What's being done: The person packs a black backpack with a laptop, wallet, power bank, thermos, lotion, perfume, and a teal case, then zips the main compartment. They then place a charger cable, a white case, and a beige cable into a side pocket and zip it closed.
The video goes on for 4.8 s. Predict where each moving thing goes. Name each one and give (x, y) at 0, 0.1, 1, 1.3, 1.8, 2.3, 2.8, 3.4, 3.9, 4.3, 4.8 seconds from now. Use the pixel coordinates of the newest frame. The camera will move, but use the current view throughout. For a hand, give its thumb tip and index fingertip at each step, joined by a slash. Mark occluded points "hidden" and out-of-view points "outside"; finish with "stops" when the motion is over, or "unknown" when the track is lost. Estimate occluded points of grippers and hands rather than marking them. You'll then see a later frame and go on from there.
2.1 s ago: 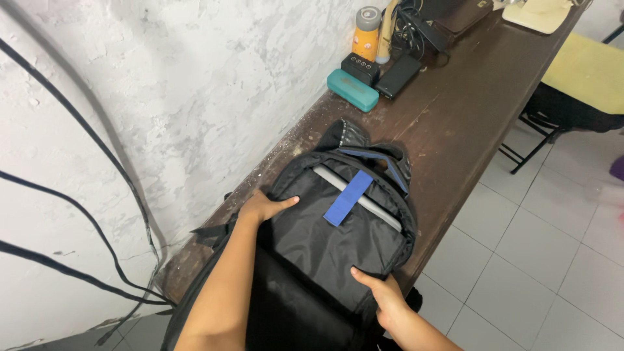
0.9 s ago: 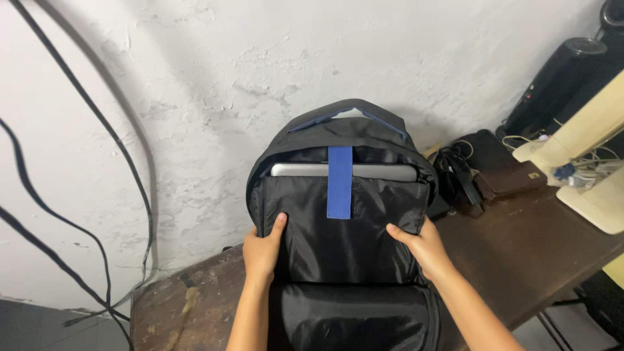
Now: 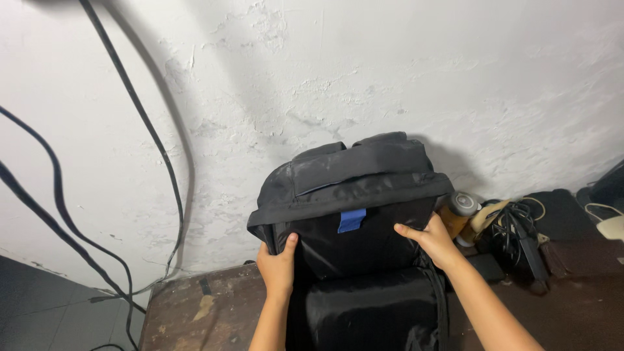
black backpack: (356, 239) (354, 241) (354, 243) (329, 236) stops
brown leather wallet: (583, 258) (583, 258) (583, 258) (583, 258) (583, 258) (583, 258) (583, 258) (583, 258) (569, 239) (575, 237) (617, 220)
left hand: (294, 233)/(283, 233) (294, 234)/(282, 234) (286, 237)/(267, 228) (280, 249)/(244, 236) (347, 270)/(344, 258) (451, 275)/(449, 269) (562, 261)/(558, 255) (569, 251)/(555, 242) (576, 248)/(531, 234) (576, 242)/(535, 230) (591, 227)/(567, 206)
right hand: (397, 227)/(399, 211) (397, 227)/(400, 211) (410, 222)/(429, 191) (420, 229)/(454, 208) (453, 279)/(470, 263) (564, 300)/(579, 289) outside outside (612, 235)/(623, 230) (616, 236)/outside outside

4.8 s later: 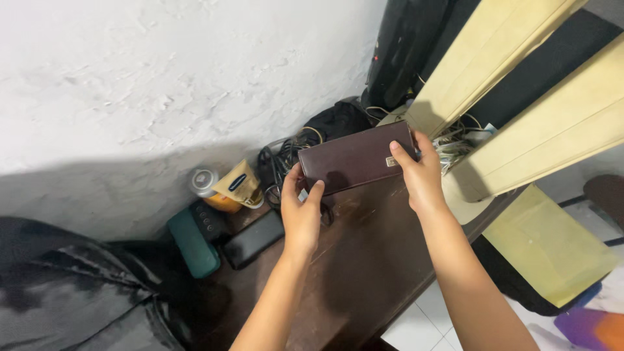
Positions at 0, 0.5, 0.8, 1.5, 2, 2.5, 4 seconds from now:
brown leather wallet: (357, 158) (252, 211) (157, 281) outside outside (90, 345) outside
left hand: (320, 184)/(304, 164) (187, 254)/(173, 226) (72, 343)/(45, 308) outside outside outside outside
right hand: (394, 144)/(402, 130) (292, 191)/(305, 162) (197, 260)/(217, 214) outside/(68, 319) outside/(76, 324) (111, 345)/(98, 315) (126, 348)/(123, 331)

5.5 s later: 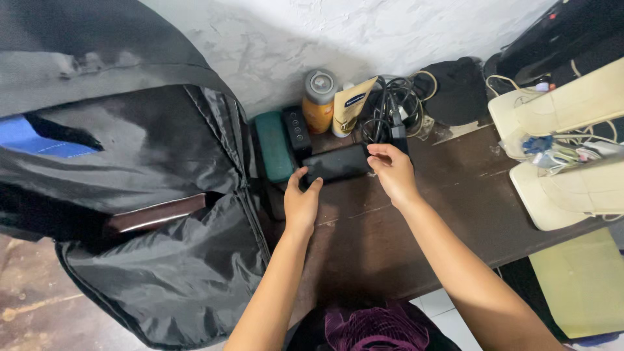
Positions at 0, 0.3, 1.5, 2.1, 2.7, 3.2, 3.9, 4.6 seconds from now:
black power bank: (336, 164) (332, 163) (329, 120) (147, 188) (169, 215) (185, 224) (186, 224) (174, 238)
left hand: (320, 180)/(305, 169) (321, 177)/(295, 168) (266, 148)/(248, 111) (64, 227)/(38, 186) (104, 253)/(105, 222) (132, 238)/(136, 231) (144, 232)/(142, 227) (225, 198)/(234, 196)
right hand: (369, 158)/(369, 148) (362, 158)/(367, 147) (380, 128)/(389, 105) (156, 212)/(143, 155) (167, 237)/(160, 210) (180, 244)/(168, 223) (184, 239)/(178, 227) (298, 170)/(297, 161)

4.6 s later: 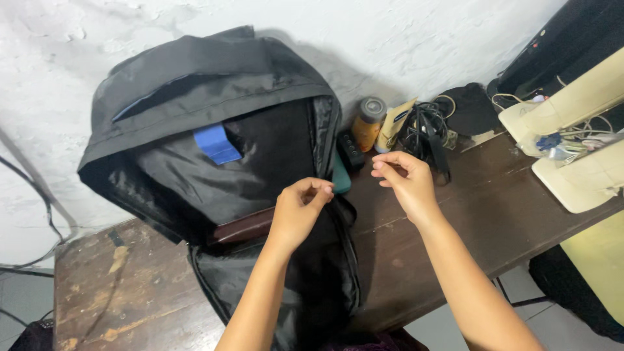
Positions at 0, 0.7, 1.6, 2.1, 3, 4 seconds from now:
small black speaker: (350, 150) (350, 150) (348, 146) (369, 145) (288, 194) (228, 220)
left hand: (329, 187)/(331, 188) (382, 163)/(374, 155) (349, 163)/(339, 161) (364, 165)/(356, 158) (277, 209)/(254, 164) (214, 250)/(197, 223)
right hand: (378, 163)/(374, 158) (427, 140)/(421, 137) (348, 162)/(352, 154) (371, 160)/(373, 148) (312, 198)/(305, 174) (236, 228)/(226, 203)

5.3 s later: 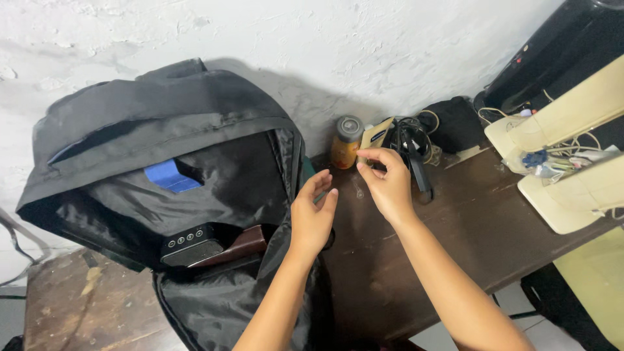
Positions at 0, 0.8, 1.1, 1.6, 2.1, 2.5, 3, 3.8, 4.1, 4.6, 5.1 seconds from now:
orange thermos with grey lid: (345, 142) (345, 143) (346, 144) (361, 114) (369, 133) (287, 175) (248, 207) (268, 233) (271, 231) stops
left hand: (334, 191)/(328, 171) (345, 161)/(332, 151) (348, 159)/(334, 146) (336, 135)/(338, 129) (356, 178)/(349, 145) (275, 243)/(267, 185) (278, 259)/(273, 253) (293, 273)/(291, 274) (289, 271)/(290, 272) (279, 242)/(279, 237) (350, 192)/(349, 183)
right hand: (359, 164)/(359, 152) (345, 140)/(362, 125) (344, 147)/(361, 124) (364, 87)/(374, 58) (393, 44)/(372, 34) (290, 116)/(272, 82) (238, 202)/(249, 157) (257, 235)/(272, 207) (260, 231)/(279, 204) (284, 220)/(301, 196) (386, 162)/(393, 152)

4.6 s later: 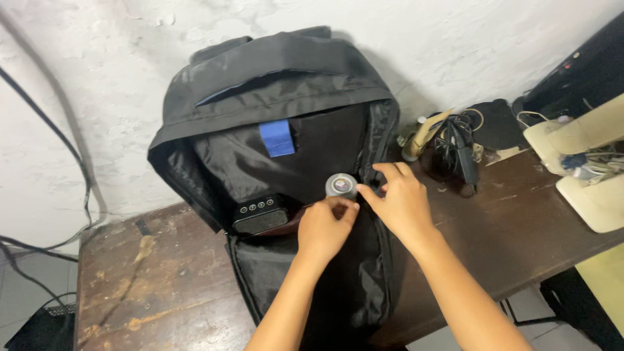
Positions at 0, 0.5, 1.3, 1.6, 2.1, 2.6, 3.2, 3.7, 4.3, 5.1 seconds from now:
Vaseline lotion tube: (426, 134) (426, 134) (431, 132) (431, 136) (451, 122) (457, 92) (343, 159) (332, 205) (347, 218) (342, 213)
left hand: (356, 208)/(351, 206) (426, 165)/(422, 158) (432, 137)/(417, 116) (431, 130)/(427, 122) (452, 87)/(450, 94) (495, 68)/(475, 59) (355, 169)/(344, 147) (333, 214)/(328, 193) (345, 224)/(343, 207) (350, 222)/(327, 192)
right hand: (361, 188)/(376, 168) (459, 140)/(465, 132) (457, 125)/(456, 105) (450, 121)/(448, 113) (467, 107)/(457, 106) (469, 105)/(455, 95) (353, 181)/(346, 169) (339, 224)/(343, 209) (350, 266)/(354, 253) (367, 234)/(368, 221)

